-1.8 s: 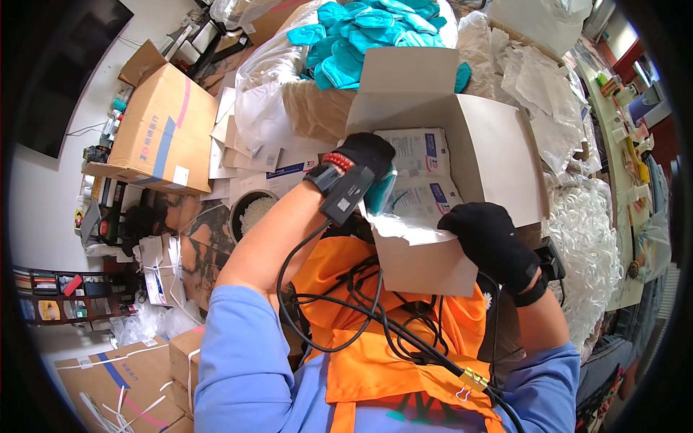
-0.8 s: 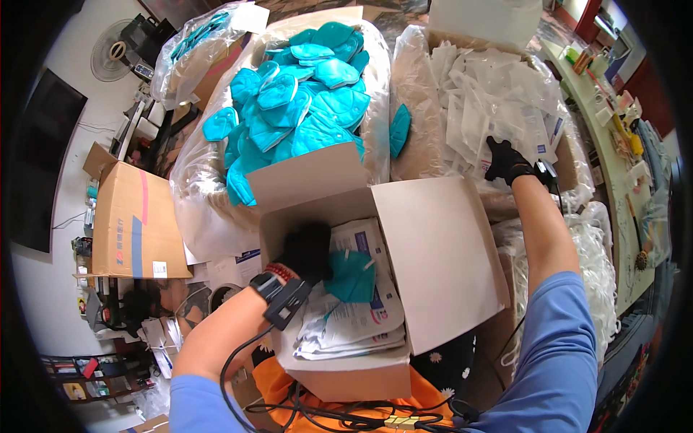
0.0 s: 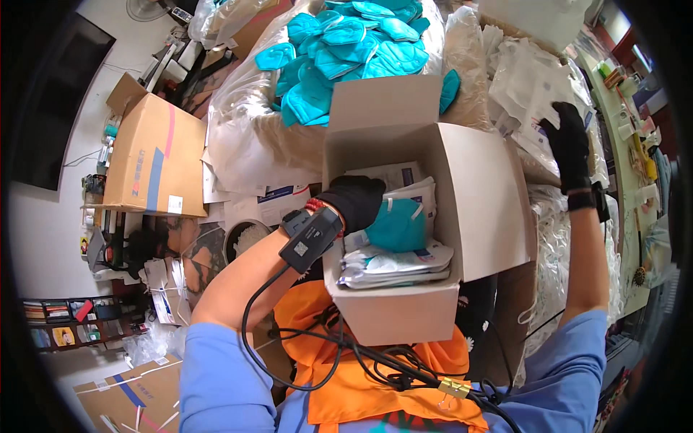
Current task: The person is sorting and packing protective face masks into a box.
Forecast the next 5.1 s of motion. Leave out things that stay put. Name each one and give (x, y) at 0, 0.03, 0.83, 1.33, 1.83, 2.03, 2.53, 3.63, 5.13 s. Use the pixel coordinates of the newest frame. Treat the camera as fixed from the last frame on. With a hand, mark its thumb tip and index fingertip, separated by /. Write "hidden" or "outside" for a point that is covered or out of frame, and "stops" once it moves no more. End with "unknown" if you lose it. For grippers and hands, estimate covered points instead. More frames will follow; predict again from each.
printed mask wrapper: (417, 195) (416, 193) (399, 216) (407, 224) (401, 221) (408, 221) (411, 214) (407, 247) (424, 205)
teal face mask: hidden hidden hidden hidden hidden hidden hidden (411, 232) (367, 198)
left hand: (368, 203)/(372, 196) (368, 202)/(372, 195) (374, 185)/(377, 179) (383, 186)/(384, 189) (397, 169)/(394, 171) (411, 162)/(400, 156) (403, 159)/(397, 155) (387, 168)/(376, 141) (368, 200)/(369, 177)
right hand: (541, 124)/(550, 107) (537, 117)/(544, 99) (389, 212)/(390, 189) (388, 203)/(386, 186) (388, 232)/(391, 229) (398, 231)/(402, 229) (418, 218)/(434, 216) (415, 249)/(447, 251) (470, 216)/(472, 201)

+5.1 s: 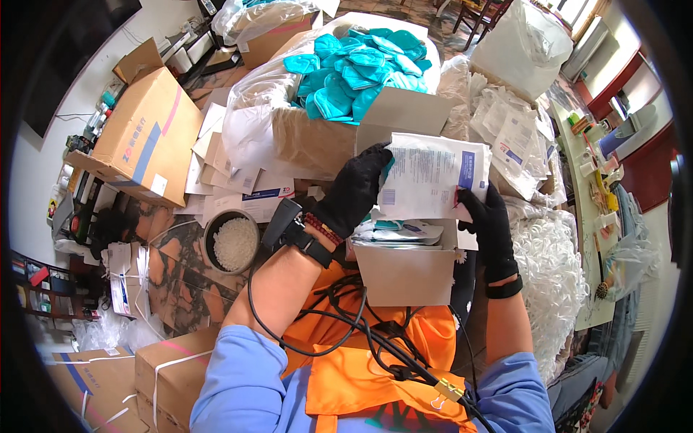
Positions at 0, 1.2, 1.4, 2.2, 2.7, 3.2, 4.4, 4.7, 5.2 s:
printed mask wrapper: (433, 176) (542, 131) (509, 144) stops
teal face mask: (388, 171) (404, 204) (396, 202) (386, 214) stops
printed mask wrapper: hidden (393, 175) (393, 175) (371, 192) (405, 173) (409, 196) (421, 223) (439, 215) (484, 209)
teal face mask: hidden hidden hidden hidden hidden hidden (415, 201) (429, 184) (411, 173)
left hand: (391, 169)/(395, 152) (390, 206)/(396, 189) (387, 234)/(386, 223) (403, 258)/(393, 255) (395, 166)/(385, 148) (404, 175)/(401, 171) (387, 174)/(381, 173) (419, 174)/(419, 167) (388, 146)/(381, 147)
right hand: (463, 192)/(463, 185) (550, 165)/(557, 156) (542, 156)/(540, 156) (384, 198)/(389, 177) (423, 173)/(426, 167) (410, 190)/(408, 182) (440, 206)/(446, 206) (457, 186)/(462, 181) (505, 207)/(501, 200)

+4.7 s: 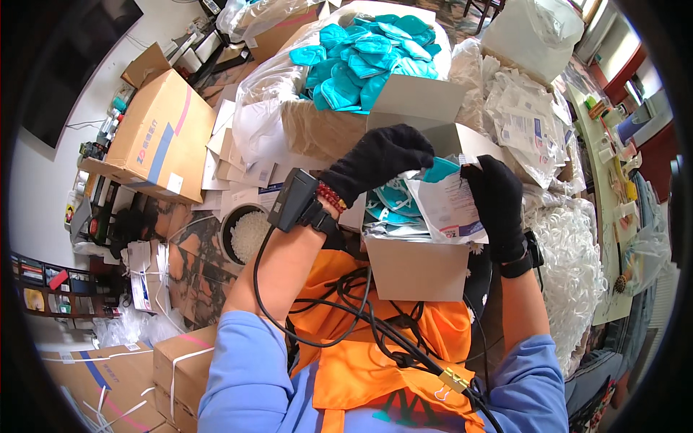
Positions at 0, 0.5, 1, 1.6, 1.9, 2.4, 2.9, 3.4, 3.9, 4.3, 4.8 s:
printed mask wrapper: (449, 204) (498, 196) (519, 126) stops
teal face mask: (439, 171) (421, 161) (416, 163) (419, 160) (419, 160) (419, 160) hidden hidden hidden hidden hidden
clear and white mask wrappers: hidden hidden hidden (421, 215) (409, 209) (408, 196) (414, 179) (429, 176) (441, 178) (436, 179) (437, 197)
teal face mask: hidden hidden hidden hidden hidden (408, 203) (411, 184) (426, 173) (435, 179) (433, 180) (437, 197)
left hand: (427, 161)/(427, 154) (396, 134)/(388, 135) (403, 153)/(400, 121) (396, 215)/(408, 204) (390, 200)/(401, 191) (398, 179)/(397, 163) (403, 146)/(400, 142) (397, 129)/(399, 135) (389, 124)/(403, 141) (404, 134)/(408, 137) (427, 145)/(426, 139)
right hand: (467, 173)/(472, 168) (520, 194)/(516, 186) (563, 141)/(570, 130) (444, 229)/(442, 208) (431, 192)/(429, 182) (437, 186)/(439, 168) (437, 169)/(439, 157) (475, 186)/(479, 177) (490, 185)/(492, 181) (483, 180)/(483, 174) (435, 155)/(437, 143)

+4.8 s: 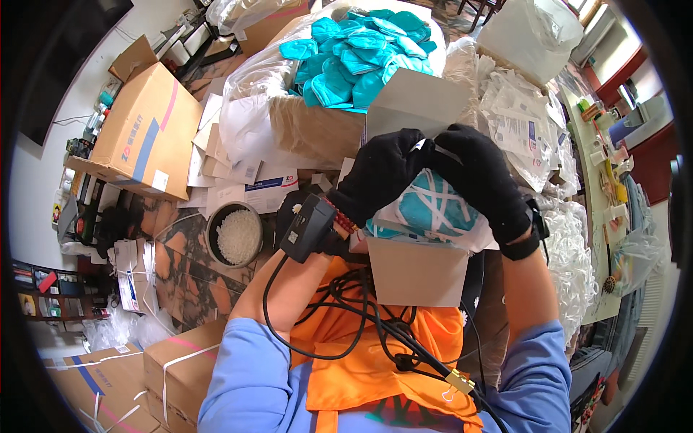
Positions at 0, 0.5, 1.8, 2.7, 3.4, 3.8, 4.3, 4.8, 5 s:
clear and white mask wrappers: (435, 204) (414, 201) (435, 168) (446, 170) (431, 175) (452, 152) (492, 142) (479, 165) (480, 160)
teal face mask: (435, 204) (409, 212) (445, 189) (438, 176) (420, 183) (428, 183) (420, 162) (398, 188) (398, 188)
teal face mask: hidden hidden (403, 127) hidden hidden (438, 131) (488, 125) (452, 144) (437, 157)
left hand: (427, 149)/(426, 143) (425, 158)/(418, 154) (386, 188)/(380, 181) (396, 162)/(404, 167) (396, 172)/(389, 148) (404, 181)/(402, 166) (388, 165)/(384, 151) (423, 153)/(423, 141) (419, 164)/(425, 143)
right hand: (435, 160)/(437, 147) (427, 194)/(425, 189) (485, 221)/(496, 187) (496, 171)/(493, 158) (476, 173)/(477, 159) (503, 158)/(506, 146) (534, 166)/(531, 164) (526, 170)/(524, 161) (518, 169)/(516, 160)

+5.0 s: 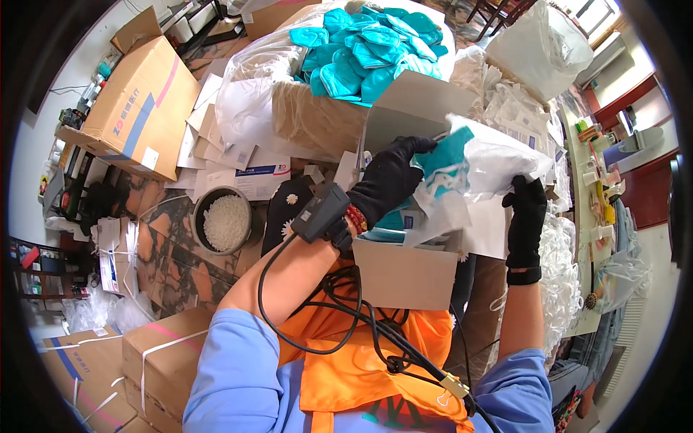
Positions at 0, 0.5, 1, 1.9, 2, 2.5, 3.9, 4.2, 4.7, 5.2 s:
clear and white mask wrappers: (489, 168) (545, 159) (525, 142) (525, 142) (525, 142) (525, 142) hidden hidden hidden hidden
teal face mask: (444, 160) (405, 140) (427, 165) (427, 165) (427, 165) (427, 165) hidden hidden hidden hidden
printed mask wrapper: (384, 235) (384, 235) (432, 227) (473, 166) (476, 164) (550, 139) (529, 147) stops
teal face mask: hidden hidden (431, 224) (453, 172) (456, 170) (419, 140) (419, 140) hidden hidden hidden
printed mask wrappers: hidden hidden hidden hidden hidden (387, 241) (428, 214) (482, 196) (476, 199) (459, 223)
teal face mask: hidden hidden hidden hidden hidden hidden (377, 210) (376, 219) (387, 225) (387, 225)
left hand: (422, 165)/(430, 145) (395, 134)/(391, 139) (398, 232)/(398, 220) (410, 167)/(410, 152) (418, 172)/(416, 157) (404, 226)/(415, 194) (429, 198)/(433, 183) (411, 200)/(421, 169) (429, 183)/(435, 167) (453, 190)/(453, 177)
right hand: (518, 180)/(517, 171) (550, 195)/(551, 188) (538, 166)/(545, 167) (493, 187)/(486, 183) (496, 187)/(488, 182) (556, 165)/(559, 159) (452, 212)/(455, 205) (522, 201)/(516, 199) (512, 214)/(507, 206) (478, 207)/(498, 173)

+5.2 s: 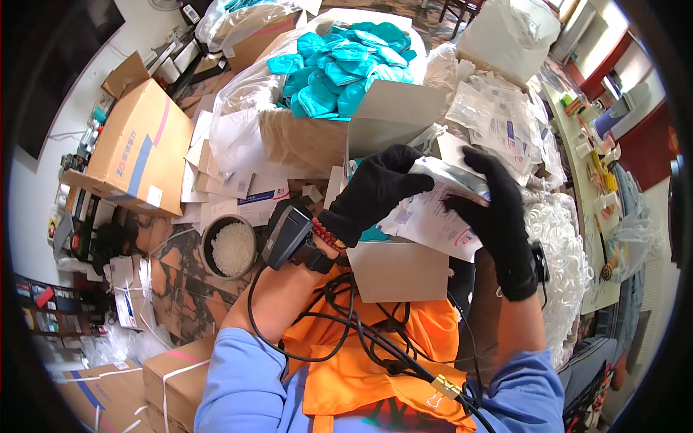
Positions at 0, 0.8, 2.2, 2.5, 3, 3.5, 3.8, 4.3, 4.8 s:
printed mask wrappers: (439, 211) (451, 227) (471, 220) (495, 234) (452, 246) (436, 270) (436, 271) (422, 277) (432, 255)
teal face mask: hidden (432, 197) (432, 183) (407, 197) (386, 177) stops
left hand: (429, 182)/(428, 171) (422, 191)/(416, 179) (403, 173)/(409, 172) (397, 173)/(388, 161) (446, 199)/(441, 203) (442, 218)/(445, 221) (435, 219)/(433, 221) (428, 201)/(419, 198) (405, 180)/(393, 179)
right hand: (457, 194)/(470, 158) (462, 183)/(457, 185) (490, 199)/(491, 192) (517, 203)/(515, 197) (469, 220)/(469, 209) (449, 240)/(449, 233) (441, 240)/(440, 230) (435, 255)/(430, 244) (451, 262)/(444, 239)

